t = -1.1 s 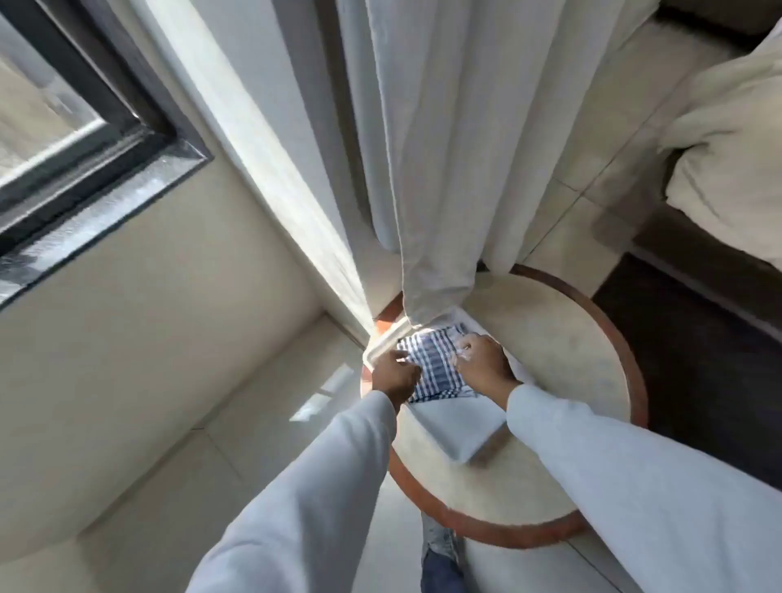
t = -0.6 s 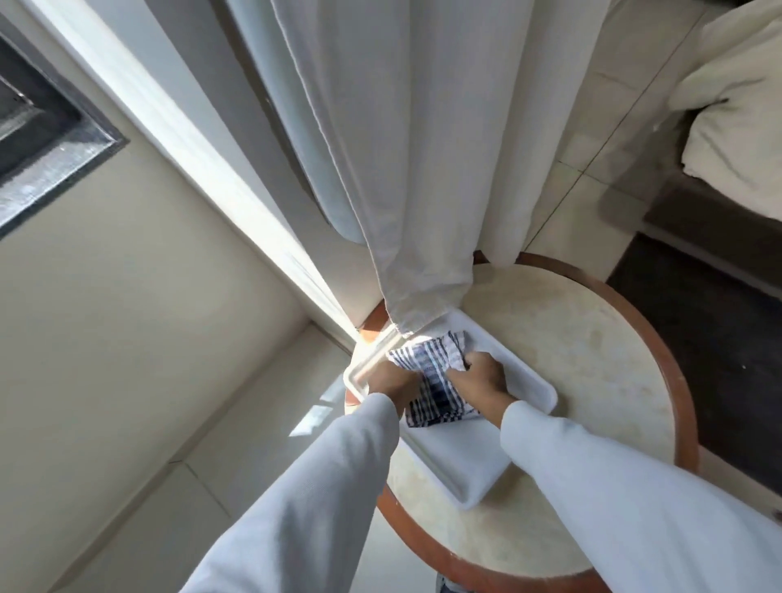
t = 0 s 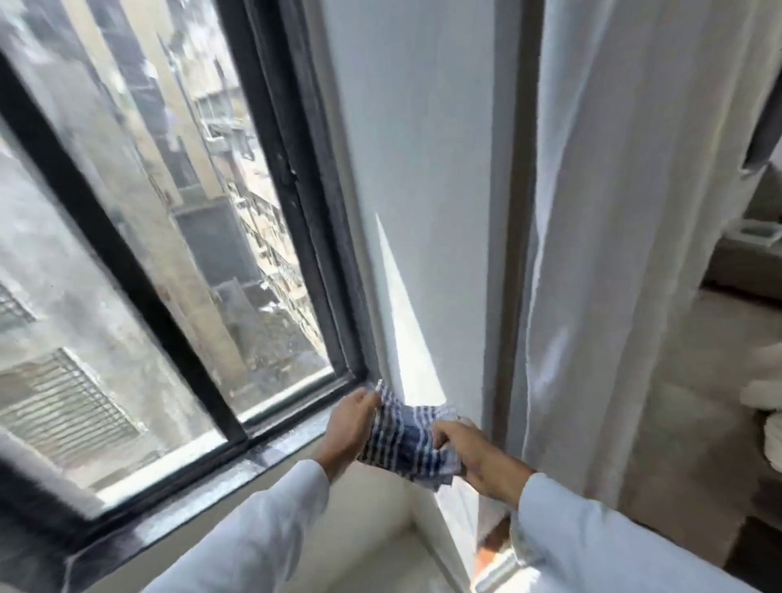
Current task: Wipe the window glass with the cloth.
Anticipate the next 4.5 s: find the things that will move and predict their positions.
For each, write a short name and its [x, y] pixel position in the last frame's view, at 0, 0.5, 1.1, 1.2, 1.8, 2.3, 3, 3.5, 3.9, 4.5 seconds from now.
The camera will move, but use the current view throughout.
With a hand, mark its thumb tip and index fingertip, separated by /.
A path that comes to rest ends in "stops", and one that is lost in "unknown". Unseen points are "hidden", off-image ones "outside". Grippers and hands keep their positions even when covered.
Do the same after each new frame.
blue and white checkered cloth: [407, 440] [92, 203] outside outside outside outside outside [134, 124] [139, 111] [162, 140]
left hand: [377, 392]/[380, 412] outside/[31, 172] outside outside outside outside outside [2, 18]/outside [6, 20]/outside [5, 22]/outside
right hand: [436, 444]/[443, 437] [88, 169]/[60, 175] outside outside outside outside outside [113, 168]/[84, 118] [134, 162]/[102, 108] [135, 195]/[104, 133]

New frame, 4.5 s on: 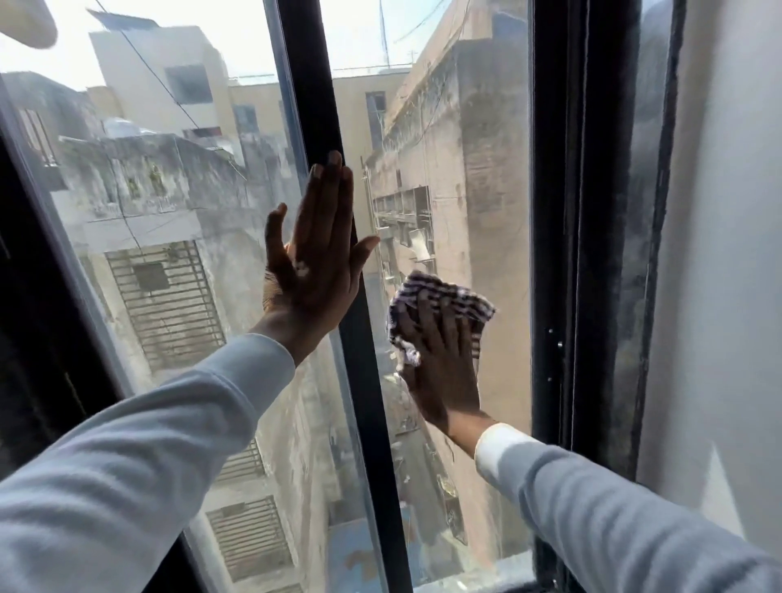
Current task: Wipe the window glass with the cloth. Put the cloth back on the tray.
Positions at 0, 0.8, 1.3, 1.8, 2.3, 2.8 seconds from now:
blue and white checkered cloth: [440, 315] [460, 261] [501, 368] outside outside outside
left hand: [367, 234]/[337, 168] [372, 229]/[342, 169] [430, 291]/[448, 324] outside outside outside
right hand: [398, 364]/[394, 310] [453, 268]/[445, 269] [560, 302]/[498, 319] outside outside outside

